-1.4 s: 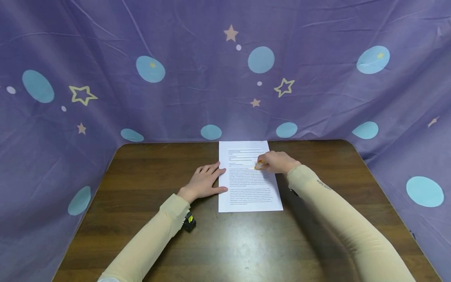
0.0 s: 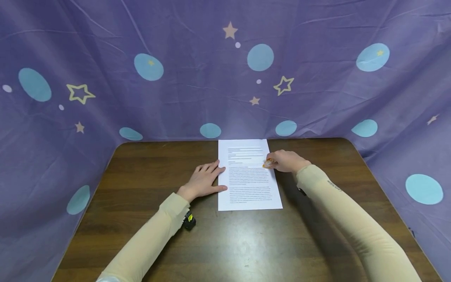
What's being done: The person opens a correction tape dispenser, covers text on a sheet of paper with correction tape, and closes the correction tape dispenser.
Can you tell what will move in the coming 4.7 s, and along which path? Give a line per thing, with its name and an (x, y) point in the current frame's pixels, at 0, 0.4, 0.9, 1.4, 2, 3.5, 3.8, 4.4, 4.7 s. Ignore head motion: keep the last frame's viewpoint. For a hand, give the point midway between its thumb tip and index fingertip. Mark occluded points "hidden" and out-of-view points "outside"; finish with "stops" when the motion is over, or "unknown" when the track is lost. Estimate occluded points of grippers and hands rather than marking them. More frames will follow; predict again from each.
orange correction tape dispenser: (268, 163) (263, 164) (249, 165) (243, 166) (244, 166) (253, 166) (255, 167) (260, 166) (266, 166)
right hand: (265, 165) (258, 167) (244, 169) (238, 170) (239, 171) (248, 170) (251, 170) (256, 170) (261, 170)

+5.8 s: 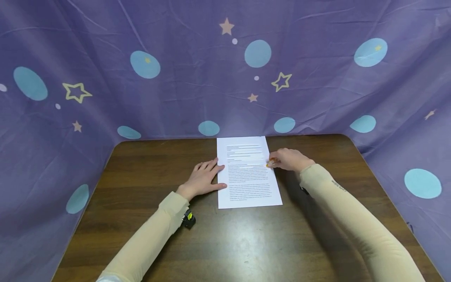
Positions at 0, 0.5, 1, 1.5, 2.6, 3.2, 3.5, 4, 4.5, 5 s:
orange correction tape dispenser: (271, 163) (263, 162) (258, 162) (255, 162) (262, 163) (271, 163) (271, 162) (271, 160) (259, 163) (251, 165)
right hand: (266, 166) (257, 166) (253, 166) (250, 166) (257, 166) (266, 165) (266, 166) (265, 163) (253, 167) (246, 169)

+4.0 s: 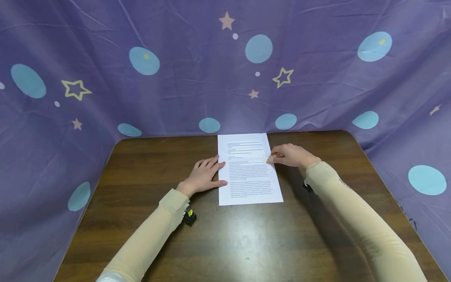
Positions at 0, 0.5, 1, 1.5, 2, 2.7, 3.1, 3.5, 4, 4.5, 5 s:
orange correction tape dispenser: (272, 157) (261, 160) (252, 162) (251, 162) (253, 162) (263, 162) (270, 161) (272, 161) (272, 162) (262, 161) (249, 162)
right hand: (266, 161) (254, 164) (247, 166) (247, 167) (249, 166) (258, 165) (266, 164) (268, 164) (268, 165) (257, 165) (244, 166)

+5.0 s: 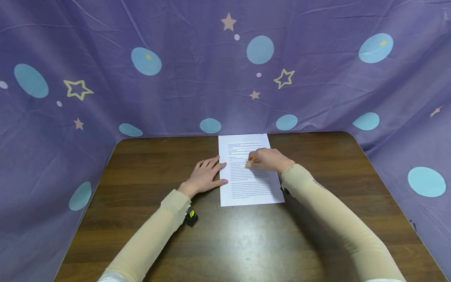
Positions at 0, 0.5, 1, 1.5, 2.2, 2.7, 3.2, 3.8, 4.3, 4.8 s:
orange correction tape dispenser: (250, 162) (244, 164) (243, 165) (244, 165) (248, 165) (251, 165) (255, 165) (261, 164) (265, 164) (269, 164)
right hand: (245, 166) (239, 168) (239, 169) (239, 169) (244, 168) (247, 168) (250, 168) (256, 168) (261, 167) (265, 167)

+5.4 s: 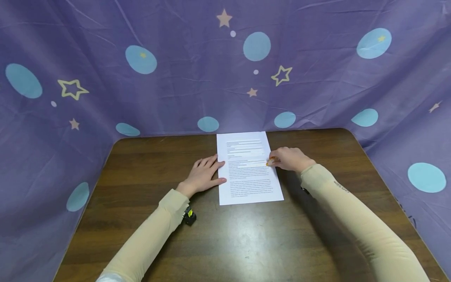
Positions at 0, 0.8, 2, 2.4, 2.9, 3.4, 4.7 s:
orange correction tape dispenser: (271, 162) (272, 162) (247, 165) (243, 165) (240, 166) (240, 167) (243, 167)
right hand: (267, 165) (267, 165) (243, 168) (239, 169) (236, 169) (236, 170) (240, 170)

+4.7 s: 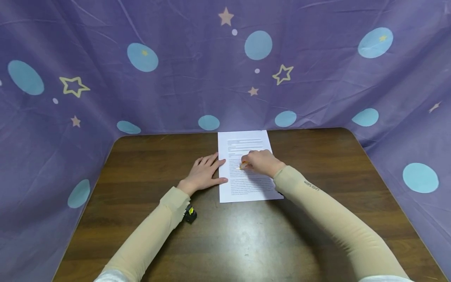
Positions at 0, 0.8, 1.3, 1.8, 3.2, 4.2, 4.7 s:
orange correction tape dispenser: (244, 165) (250, 165) (255, 165) (263, 164) (273, 163) (252, 167) (249, 168)
right hand: (240, 168) (247, 168) (252, 167) (258, 167) (269, 165) (248, 171) (244, 171)

